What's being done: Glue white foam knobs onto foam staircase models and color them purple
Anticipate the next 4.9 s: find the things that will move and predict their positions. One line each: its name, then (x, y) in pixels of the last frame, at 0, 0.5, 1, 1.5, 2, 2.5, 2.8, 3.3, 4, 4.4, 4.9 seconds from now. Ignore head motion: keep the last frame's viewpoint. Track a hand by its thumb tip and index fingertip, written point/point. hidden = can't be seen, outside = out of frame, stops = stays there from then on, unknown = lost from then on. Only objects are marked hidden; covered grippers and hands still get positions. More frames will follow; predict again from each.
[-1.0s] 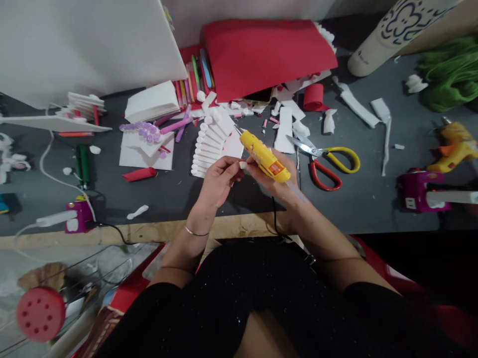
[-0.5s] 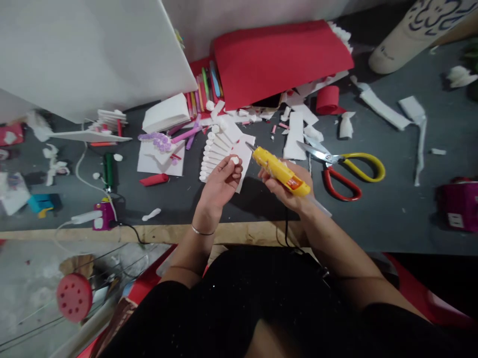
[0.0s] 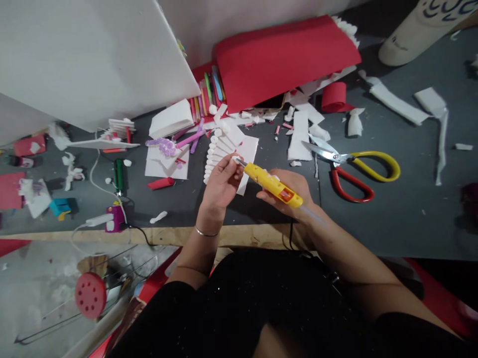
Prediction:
yellow hot glue gun: (273, 186) (274, 186) (272, 187) (268, 180) (266, 162) (266, 161) (266, 162) (267, 164) (266, 171) stops
small white foam knob: (236, 159) (234, 160) (233, 159) (220, 153) (219, 136) (220, 135) (219, 135) (220, 137) (223, 135) stops
left hand: (239, 156)/(235, 159) (239, 156)/(234, 160) (238, 156)/(233, 159) (223, 149)/(221, 154) (221, 144)/(222, 139) (220, 142)/(224, 138) (219, 139)/(221, 141) (224, 138)/(216, 137) (224, 136)/(220, 139) (225, 135)/(220, 141) (218, 133)/(221, 134)
right hand: (251, 198)/(266, 195) (251, 193)/(269, 194) (251, 195)/(269, 195) (252, 186)/(269, 185) (271, 173)/(267, 159) (271, 174)/(268, 160) (269, 177)/(268, 158) (271, 173)/(267, 156) (239, 137)/(236, 137) stops

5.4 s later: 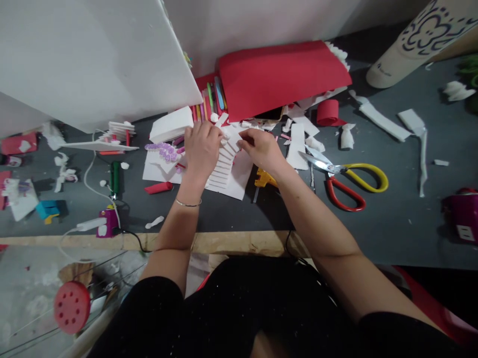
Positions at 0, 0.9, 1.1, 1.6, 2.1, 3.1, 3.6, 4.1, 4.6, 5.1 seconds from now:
left hand: (222, 134)/(221, 140) (222, 136)/(221, 141) (222, 148)/(220, 152) (203, 161)/(206, 158) (218, 183)/(209, 170) (241, 213)/(237, 208) (261, 221)/(254, 216) (275, 230)/(263, 208) (275, 226)/(272, 208) (276, 199)/(278, 189)
right hand: (240, 144)/(236, 142) (239, 144)/(235, 142) (239, 144)/(235, 142) (246, 139)/(239, 135) (276, 194)/(273, 176) (279, 216)/(272, 206) (270, 225)/(265, 223) (281, 223)/(272, 222) (274, 226)/(272, 230) (339, 188)/(328, 195)

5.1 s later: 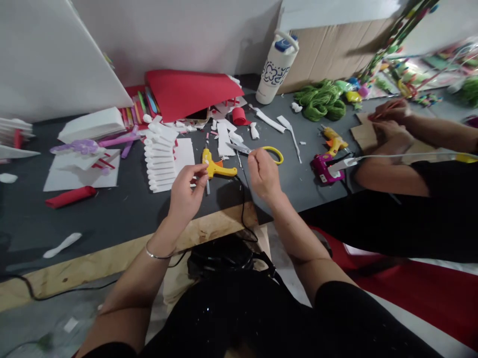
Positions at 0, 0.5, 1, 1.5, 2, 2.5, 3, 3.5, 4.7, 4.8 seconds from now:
twisted white foam strip: (63, 245) (63, 245) (63, 245) (160, 193) (212, 143) (225, 148) (217, 159) (224, 160) (228, 170) (229, 169)
short white foam piece: (254, 130) (254, 130) (254, 130) (255, 131) (250, 129) (231, 149) (219, 159) (227, 159) (230, 171) (231, 172)
left hand: (208, 174)/(210, 167) (217, 186)/(218, 183) (116, 223)/(119, 208) (165, 184)/(161, 185) (210, 146)/(208, 143) (226, 146)/(223, 143) (225, 159)/(217, 163) (224, 163)/(220, 161) (231, 172)/(225, 170) (232, 173)/(225, 170)
right hand: (249, 156)/(247, 167) (260, 149)/(264, 158) (264, 145)/(261, 137) (257, 144)/(254, 139) (252, 138)/(254, 137) (236, 156)/(235, 156) (217, 162)/(215, 162) (223, 163)/(226, 163) (223, 163)/(228, 169) (223, 164)/(227, 169)

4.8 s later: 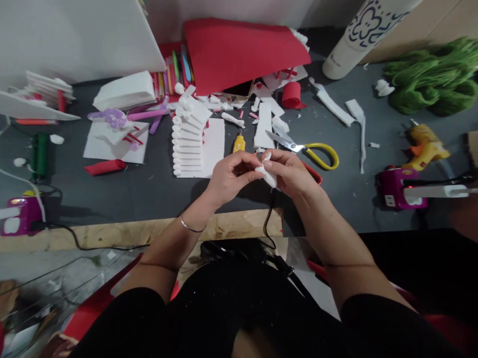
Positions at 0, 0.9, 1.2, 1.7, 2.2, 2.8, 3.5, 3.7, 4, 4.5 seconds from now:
twisted white foam strip: (266, 172) (262, 167) (261, 163) (261, 161) (260, 154) (260, 154) (262, 159) stops
short white foam piece: (268, 176) (261, 170) (260, 170) (260, 168) (260, 163) (259, 160) (262, 168) (259, 166) (261, 162) (263, 163)
left hand: (269, 177)/(259, 169) (265, 176)/(256, 167) (267, 171)/(251, 166) (262, 162)/(250, 164) (259, 162)/(252, 164) (262, 162)/(250, 167) (259, 165)/(253, 156) (256, 164)/(257, 157) (258, 162)/(250, 158) (261, 162)/(247, 162)
right hand: (260, 165)/(261, 167) (262, 162)/(259, 155) (259, 165)/(253, 161) (260, 156)/(255, 157) (260, 155)/(257, 158) (256, 157)/(258, 159) (258, 161)/(256, 164) (255, 162)/(252, 164) (251, 166)/(247, 161) (251, 164)/(251, 165)

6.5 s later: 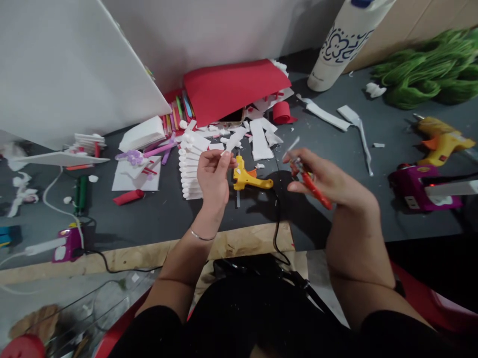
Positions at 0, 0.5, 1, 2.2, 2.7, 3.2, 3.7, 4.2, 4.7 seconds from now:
red and yellow handled scissors: hidden (276, 173) (275, 172) (278, 155) stops
twisted white foam strip: (229, 149) (238, 157) (238, 158) (247, 167) (256, 179) (258, 183) (257, 182) (238, 171) (224, 161)
left hand: (229, 149)/(222, 155) (244, 158)/(235, 159) (248, 156)/(237, 159) (255, 172)/(242, 167) (259, 184)/(252, 174) (259, 188)/(259, 186) (257, 186)/(254, 174) (243, 173)/(238, 169) (227, 159)/(220, 160)

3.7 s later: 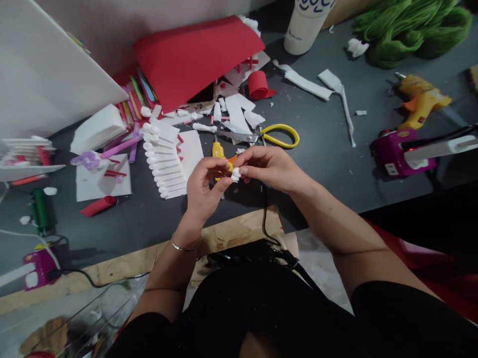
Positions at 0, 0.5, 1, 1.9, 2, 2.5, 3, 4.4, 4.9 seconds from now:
yellow hot glue gun: (220, 157) (220, 157) (222, 166) (257, 153) (257, 153) (258, 152) (250, 155) (256, 151) (257, 151)
twisted white foam strip: (235, 174) (213, 164) (197, 154) (234, 172) (235, 174) (231, 170) (230, 170) (232, 163) (220, 158)
left hand: (235, 180)/(231, 165) (218, 166)/(213, 162) (198, 152)/(192, 154) (241, 180)/(235, 164) (241, 181)/(239, 168) (236, 173)/(235, 167) (230, 175)/(236, 166) (231, 168)/(229, 166) (224, 164)/(221, 158)
right hand: (235, 173)/(233, 168) (238, 160)/(243, 159) (235, 175)/(228, 160) (230, 168)/(240, 164) (231, 169)/(240, 164) (231, 168)/(241, 154) (227, 170)/(243, 158) (227, 166)/(245, 154) (231, 169)/(242, 155)

